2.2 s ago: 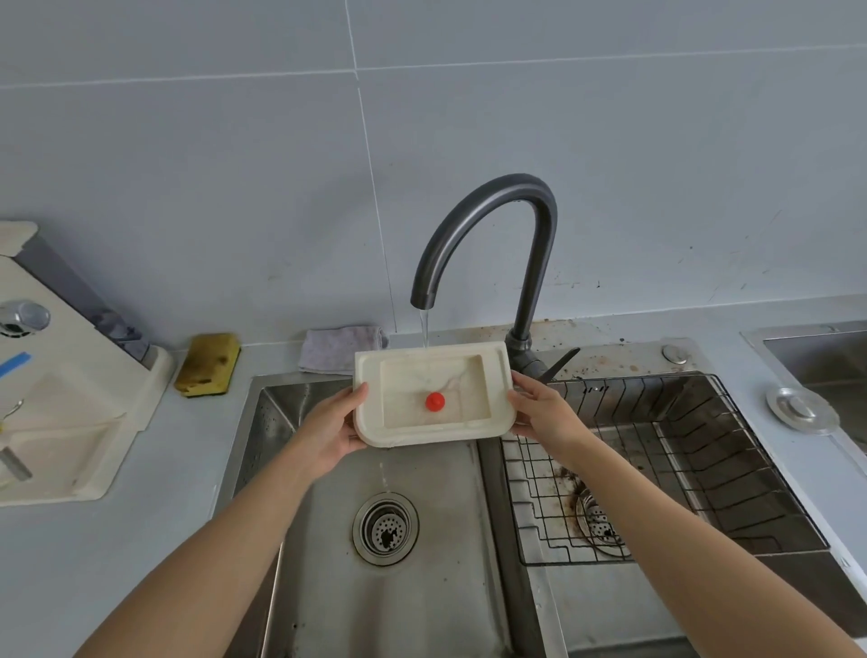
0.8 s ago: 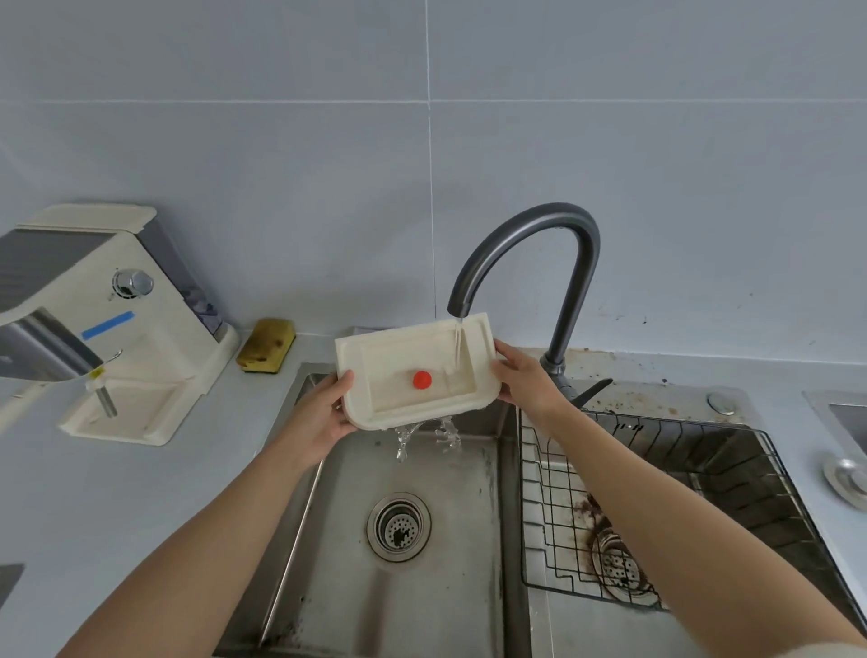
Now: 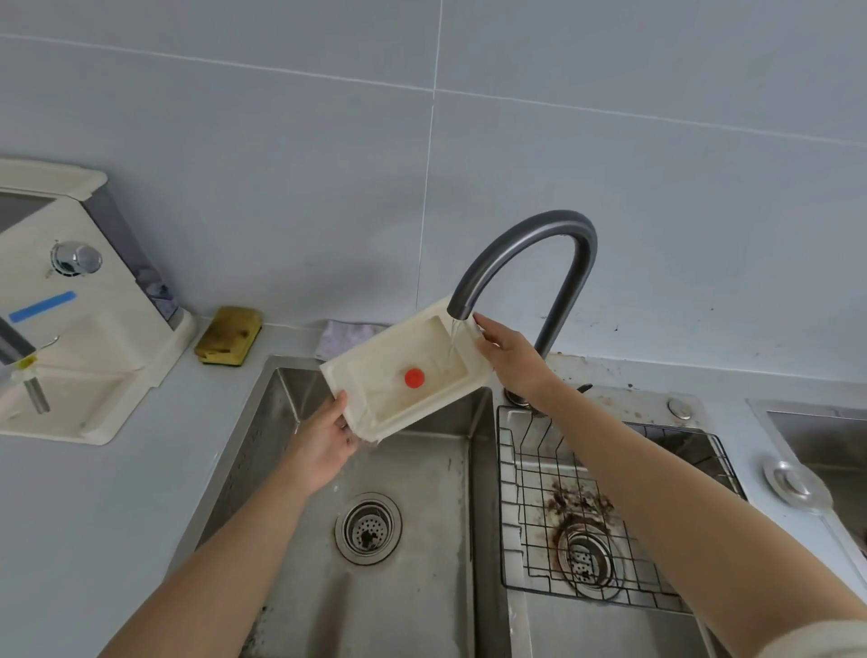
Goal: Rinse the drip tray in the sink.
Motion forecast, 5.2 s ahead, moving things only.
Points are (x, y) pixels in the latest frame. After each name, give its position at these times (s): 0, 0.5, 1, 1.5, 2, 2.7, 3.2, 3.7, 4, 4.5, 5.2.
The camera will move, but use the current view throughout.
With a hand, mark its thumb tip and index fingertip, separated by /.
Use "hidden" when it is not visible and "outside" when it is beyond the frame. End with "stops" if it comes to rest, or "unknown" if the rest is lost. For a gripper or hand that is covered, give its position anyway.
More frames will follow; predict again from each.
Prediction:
cream drip tray with red float: (409, 369) (438, 359) (476, 350) (490, 349) (484, 352) (447, 365) (409, 363) (409, 396) (441, 404) (457, 368) (478, 340)
left hand: (358, 389)/(367, 382) (388, 379)/(400, 372) (422, 372)/(431, 364) (437, 350)/(437, 341) (427, 328)/(432, 313) (402, 327)/(399, 322) (361, 324)/(358, 321) (355, 367)/(357, 373) (385, 381)/(389, 389) (398, 358)/(403, 357) (417, 336)/(423, 332)
right hand: (479, 334)/(468, 312) (507, 322)/(502, 298) (549, 324)/(544, 298) (570, 345)/(560, 308) (551, 380)/(546, 346) (506, 402)/(499, 375) (471, 402)/(461, 381) (480, 416)/(470, 400) (517, 406)/(502, 393) (533, 368)/(522, 346) (554, 334)/(547, 308)

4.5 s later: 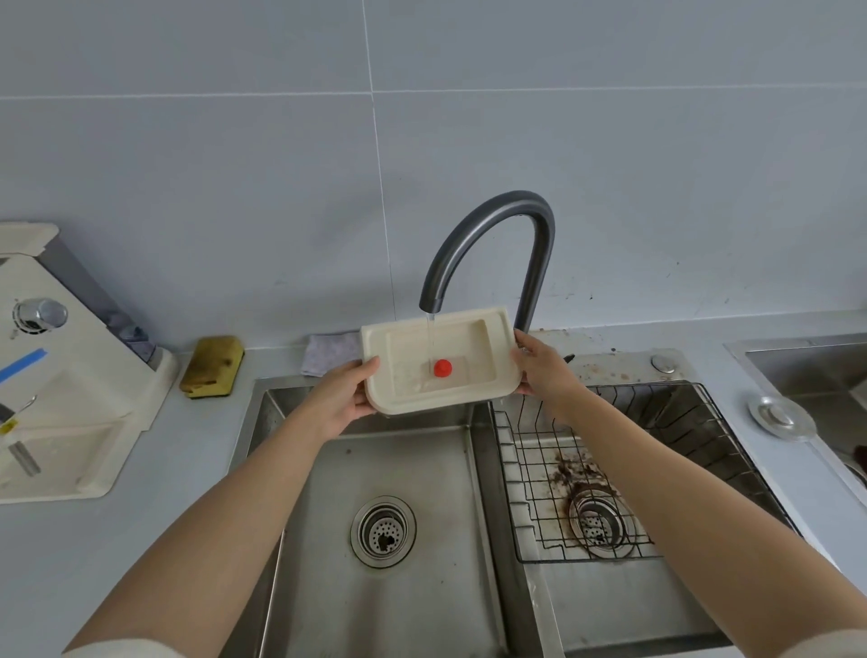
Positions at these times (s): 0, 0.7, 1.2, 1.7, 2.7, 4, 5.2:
cream drip tray with red float: (442, 361) (458, 330) (403, 329) (355, 388) (372, 422) (437, 403) (384, 445)
dark metal faucet lever: (566, 360) (566, 360) (566, 360) (566, 360) (566, 360) (544, 375) (553, 364)
left hand: (382, 361)/(388, 359) (398, 336)/(404, 331) (340, 331)/(348, 327) (289, 389)/(301, 389) (310, 424)/(319, 427) (381, 399)/(385, 403) (313, 437)/(321, 449)
right hand: (514, 348)/(501, 329) (529, 313)/(518, 289) (477, 316)/(461, 292) (426, 374)/(412, 360) (444, 409)/(434, 383) (525, 343)/(557, 352) (422, 489)/(461, 409)

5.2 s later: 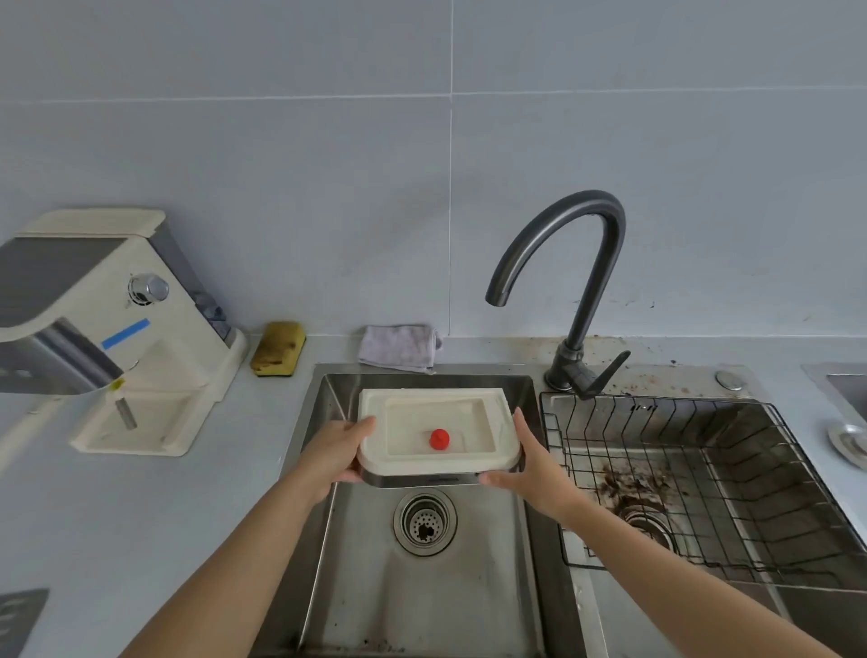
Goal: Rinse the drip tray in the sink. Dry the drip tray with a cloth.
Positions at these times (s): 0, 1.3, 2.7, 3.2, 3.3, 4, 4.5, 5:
cream drip tray with red float: (438, 433) (429, 473) (437, 480) (394, 446) (381, 445) (351, 426) (365, 428) (363, 429)
left hand: (373, 418)/(378, 431) (397, 420)/(375, 434) (386, 450)/(364, 462) (324, 443)/(341, 441) (319, 444)/(335, 439) (300, 431)/(311, 426) (315, 433)/(322, 430) (311, 429)/(321, 428)
right hand: (474, 479)/(514, 406) (471, 462)/(468, 510) (482, 466)/(495, 481) (433, 481)/(443, 417) (420, 482)/(429, 415) (389, 350)/(380, 330) (395, 357)/(403, 340) (396, 358)/(401, 345)

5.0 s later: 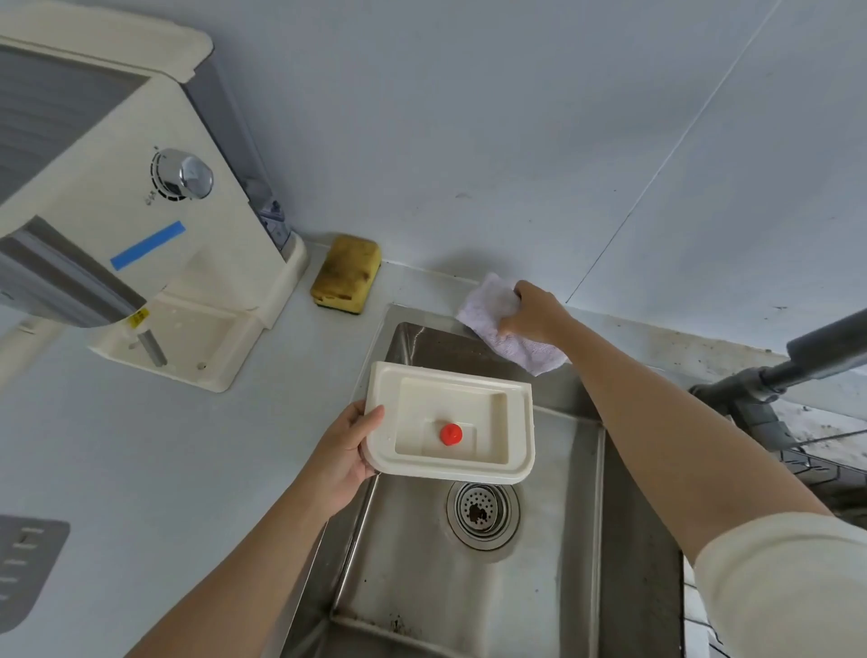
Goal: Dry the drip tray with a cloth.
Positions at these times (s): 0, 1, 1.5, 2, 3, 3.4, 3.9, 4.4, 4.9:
cream drip tray with red float: (450, 423) (476, 440) (468, 419) (469, 430) (441, 434) (436, 441) (435, 467) (508, 479) (518, 505)
pale lilac cloth: (509, 326) (407, 366) (399, 355) (384, 390) (449, 468) (472, 496) (544, 464) (454, 412) (457, 423)
left hand: (386, 412)/(395, 404) (418, 441)/(409, 403) (362, 383)/(414, 368) (353, 396)/(421, 386) (374, 417)/(398, 392) (365, 413)/(388, 403) (367, 478)/(391, 417) (438, 471)/(458, 409) (447, 492)/(467, 435)
right hand: (501, 327)/(512, 312) (387, 381)/(410, 315) (383, 378)/(393, 324) (375, 439)/(394, 425) (456, 501)/(441, 457) (483, 544)/(464, 511) (557, 490)/(531, 463) (487, 431)/(447, 407) (484, 462)/(442, 429)

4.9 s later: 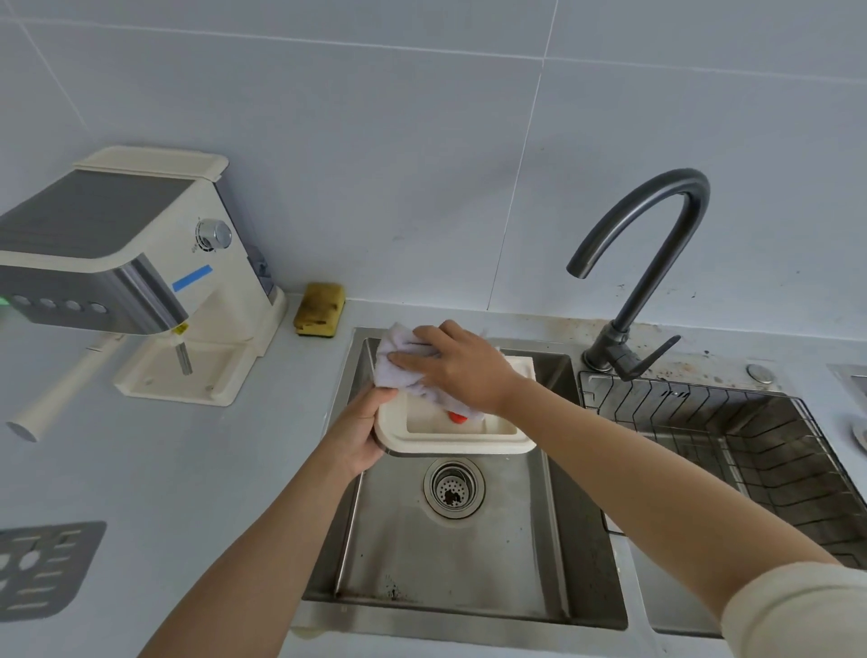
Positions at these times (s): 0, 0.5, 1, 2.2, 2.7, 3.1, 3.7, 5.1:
cream drip tray with red float: (457, 404) (421, 390) (419, 379) (436, 365) (441, 368) (432, 363) (426, 377) (423, 362)
pale lilac cloth: (410, 365) (487, 365) (492, 391) (443, 350) (444, 358) (434, 378) (458, 396) (500, 384)
left hand: (407, 393)/(419, 374) (377, 389)/(380, 363) (378, 378)/(374, 359) (399, 367)/(396, 343) (408, 369)/(402, 349) (399, 357)/(395, 341) (387, 366)/(387, 357) (389, 349)/(388, 339)
right hand: (432, 388)/(400, 364) (469, 364)/(460, 332) (481, 385)/(470, 359) (435, 354)/(423, 335) (433, 352)/(422, 347) (405, 363)/(402, 381) (430, 393)/(457, 399) (469, 358)/(481, 379)

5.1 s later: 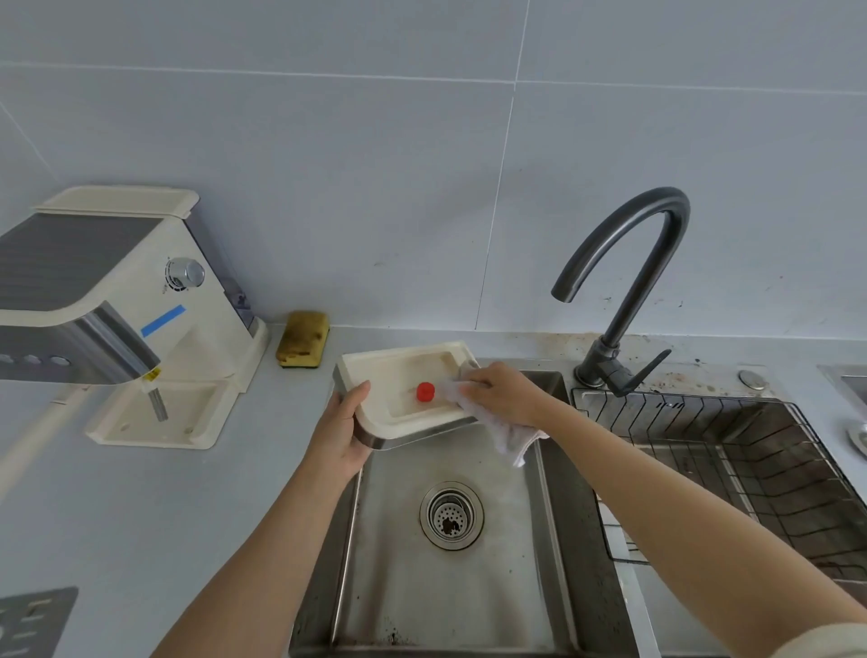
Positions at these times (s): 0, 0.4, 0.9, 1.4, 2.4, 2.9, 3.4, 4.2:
cream drip tray with red float: (410, 393) (421, 377) (426, 388) (412, 394) (403, 418) (398, 413) (399, 413) (379, 460)
pale lilac cloth: (490, 414) (380, 396) (403, 388) (493, 362) (489, 373) (439, 329) (435, 342) (435, 342)
left hand: (374, 382)/(373, 371) (365, 401)/(384, 392) (379, 396)/(397, 390) (359, 407)/(374, 395) (351, 407)/(368, 399) (355, 409)/(373, 397) (356, 409)/(368, 400) (319, 443)/(343, 432)
right hand: (457, 387)/(471, 409) (367, 412)/(374, 390) (393, 399)/(398, 382) (480, 357)/(481, 340) (477, 341)/(471, 356) (443, 340)/(432, 328) (422, 337)/(418, 315) (410, 531)/(436, 412)

